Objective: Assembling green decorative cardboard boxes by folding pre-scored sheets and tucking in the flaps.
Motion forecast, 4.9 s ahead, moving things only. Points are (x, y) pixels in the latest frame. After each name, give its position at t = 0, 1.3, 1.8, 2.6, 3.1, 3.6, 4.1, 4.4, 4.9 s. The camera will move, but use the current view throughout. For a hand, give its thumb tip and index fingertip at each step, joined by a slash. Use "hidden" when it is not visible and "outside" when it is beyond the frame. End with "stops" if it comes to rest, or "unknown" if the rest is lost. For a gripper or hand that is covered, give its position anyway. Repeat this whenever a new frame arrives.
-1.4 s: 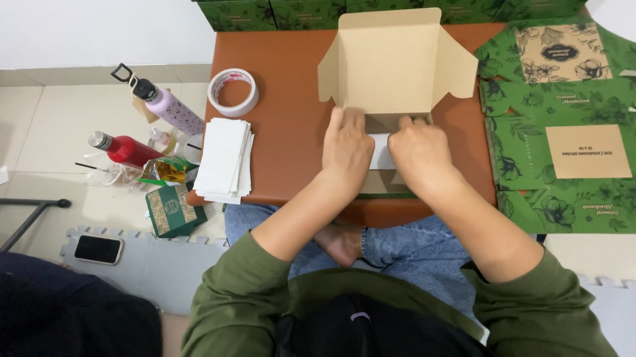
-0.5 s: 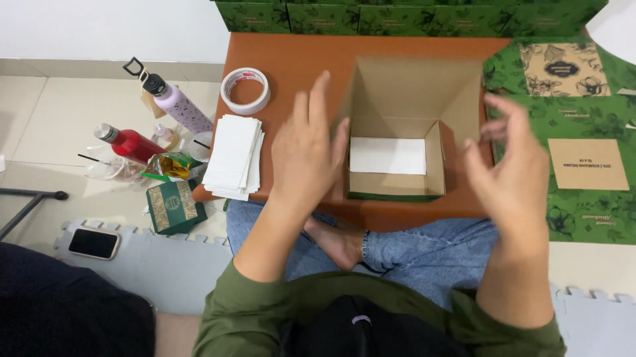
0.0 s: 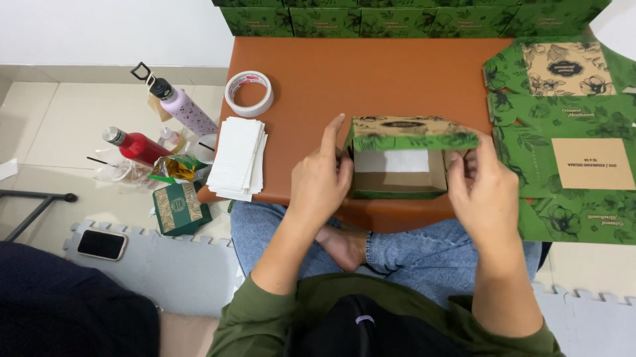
green floral cardboard box: (402, 154) (407, 154) (401, 155) (399, 154) (395, 150) (384, 145) (321, 74) (299, 66) (254, 61)
white tape roll: (248, 93) (248, 93) (248, 93) (248, 93) (248, 93) (248, 93) (254, 104) (230, 99) (235, 129)
left hand: (342, 161)/(337, 116) (368, 195)/(362, 162) (362, 186)/(359, 177) (363, 186)/(358, 175) (358, 182)/(354, 178) (340, 174)/(339, 173) (239, 110)/(227, 104) (216, 109)/(208, 106) (212, 138)/(203, 119)
right hand: (459, 159)/(464, 136) (453, 202)/(466, 162) (449, 190)/(451, 178) (448, 185)/(456, 173) (446, 187)/(447, 175) (426, 181)/(427, 171) (348, 97)/(348, 94) (323, 85)/(321, 83) (278, 77)/(277, 76)

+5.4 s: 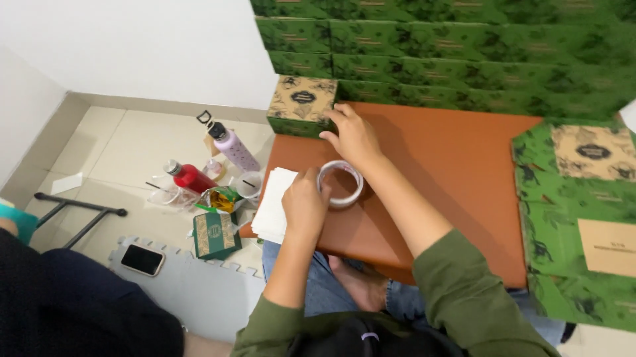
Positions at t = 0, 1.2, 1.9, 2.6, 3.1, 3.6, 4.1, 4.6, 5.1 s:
white tape roll: (340, 183) (372, 118) (367, 114) stops
green and kraft die-cut box sheet: (586, 216) (586, 216) (586, 216) outside (490, 206) (438, 222) (439, 208) (436, 201) (437, 207)
left hand: (322, 187)/(318, 175) (362, 138)/(369, 129) (469, 225)/(478, 201) (554, 298)/(545, 239) (433, 295)/(454, 284) (394, 311)/(398, 298) (388, 248)/(380, 255) (393, 244)/(388, 221) (398, 290)/(403, 244)
right hand: (326, 133)/(327, 117) (540, 326)/(563, 285) (544, 331)/(561, 289) outside (588, 309)/(615, 305) (480, 314)/(499, 289) (498, 284)/(500, 285) (401, 271)/(411, 237) (465, 295)/(481, 248)

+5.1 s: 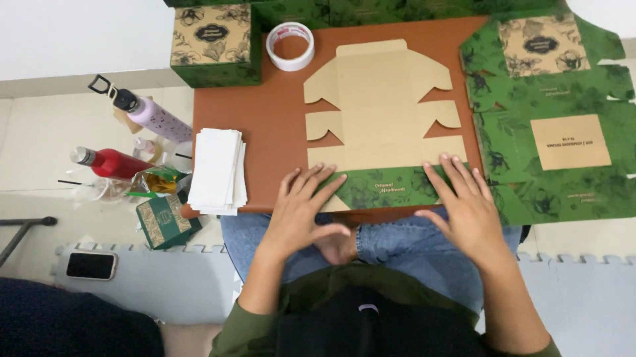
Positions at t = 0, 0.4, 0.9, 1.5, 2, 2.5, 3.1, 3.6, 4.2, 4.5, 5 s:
green and kraft die-cut box sheet: (383, 134) (375, 140) (373, 159) (364, 172) (377, 152) (374, 152) (377, 154) (375, 145) (350, 173) stops
left hand: (349, 224)/(346, 178) (312, 208)/(324, 198) (303, 154)/(280, 115) (347, 190)/(332, 158) (332, 150)/(348, 125) (374, 154)/(362, 123) (375, 154)/(366, 120) (392, 149)/(394, 147) (297, 219)/(311, 204) (315, 221)/(326, 215) (323, 217)/(334, 207)
right hand: (416, 213)/(424, 164) (462, 210)/(448, 195) (428, 166)/(439, 143) (365, 206)/(354, 183) (381, 194)/(416, 155) (388, 174)/(412, 135) (421, 175)/(432, 150) (436, 155)/(444, 149) (419, 168)/(422, 151) (360, 230)/(353, 188) (339, 164)/(340, 119)

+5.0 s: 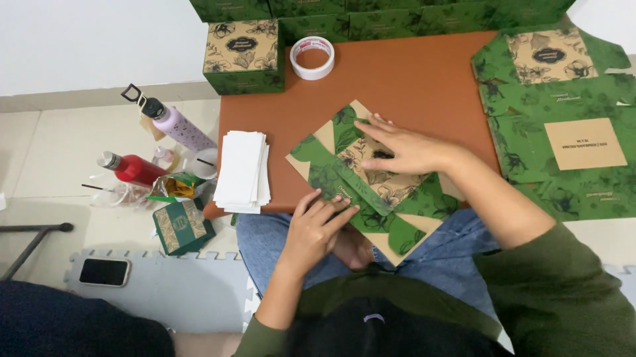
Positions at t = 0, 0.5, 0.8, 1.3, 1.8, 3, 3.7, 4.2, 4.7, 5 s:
green and kraft die-cut box sheet: (372, 180) (393, 152) (398, 153) (395, 146) (391, 115) (397, 120) (396, 125) (390, 121) (391, 117) (398, 123)
left hand: (348, 218)/(357, 209) (416, 192)/(417, 172) (415, 194)/(415, 175) (416, 195)/(412, 179) (379, 177)/(377, 158) (349, 200)/(353, 188) (380, 196)/(363, 181) (381, 176)/(372, 146) (377, 140)/(372, 118) (380, 143)/(376, 119)
right hand: (364, 167)/(363, 129) outside/(412, 356) (462, 356)/(444, 350) (421, 160)/(406, 147) (434, 170)/(421, 155) (436, 197)/(429, 188) (436, 199)/(436, 180) (432, 171)/(419, 154) (409, 130)/(416, 111) (417, 136)/(428, 120)

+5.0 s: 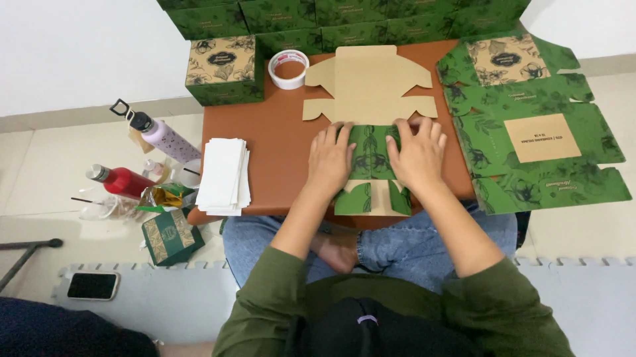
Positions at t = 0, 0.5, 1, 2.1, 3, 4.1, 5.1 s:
green and kraft die-cut box sheet: (370, 127) (366, 131) (369, 129) (375, 133) (341, 149) (331, 148) (349, 154)
left hand: (354, 146)/(349, 123) (353, 148)/(339, 117) (349, 113)/(335, 104) (359, 83)/(360, 65) (280, 138)/(268, 135) (356, 186)/(358, 183) (353, 205)/(356, 199)
right hand: (388, 139)/(398, 124) (388, 141)/(387, 120) (392, 111)/(401, 93) (394, 90)/(390, 65) (443, 231)/(438, 190) (402, 187)/(403, 185) (448, 176)/(440, 163)

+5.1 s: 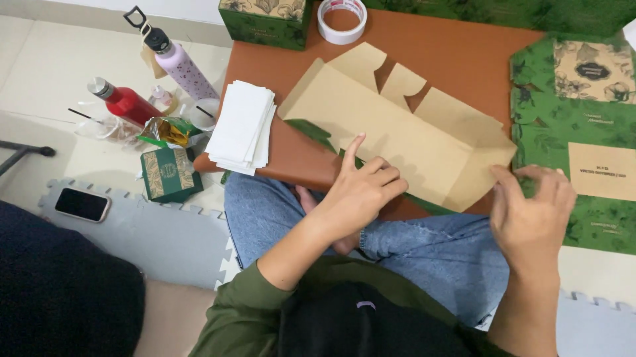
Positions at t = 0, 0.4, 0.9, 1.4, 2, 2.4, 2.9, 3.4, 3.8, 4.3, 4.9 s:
green and kraft die-cut box sheet: (397, 134) (442, 135) (430, 131) (421, 131) (412, 121) (418, 118) (424, 119) (425, 117) (420, 117) (419, 113) (396, 122)
left hand: (390, 194)/(395, 187) (394, 166)/(395, 165) (387, 207)/(398, 174) (368, 225)/(362, 219) (382, 191)/(374, 191) (389, 190)/(388, 191) (390, 178)/(389, 176) (394, 176)/(390, 175) (396, 176)/(391, 174) (397, 183)/(393, 178) (393, 221)/(389, 180)
right hand: (504, 183)/(501, 168) (519, 219)/(526, 207) (423, 223)/(419, 209) (425, 195)/(416, 185) (407, 190)/(418, 160) (407, 190)/(418, 154) (488, 164)/(482, 137) (438, 160)/(432, 162) (441, 157)/(437, 159) (426, 166)/(404, 170) (467, 180)/(470, 150)

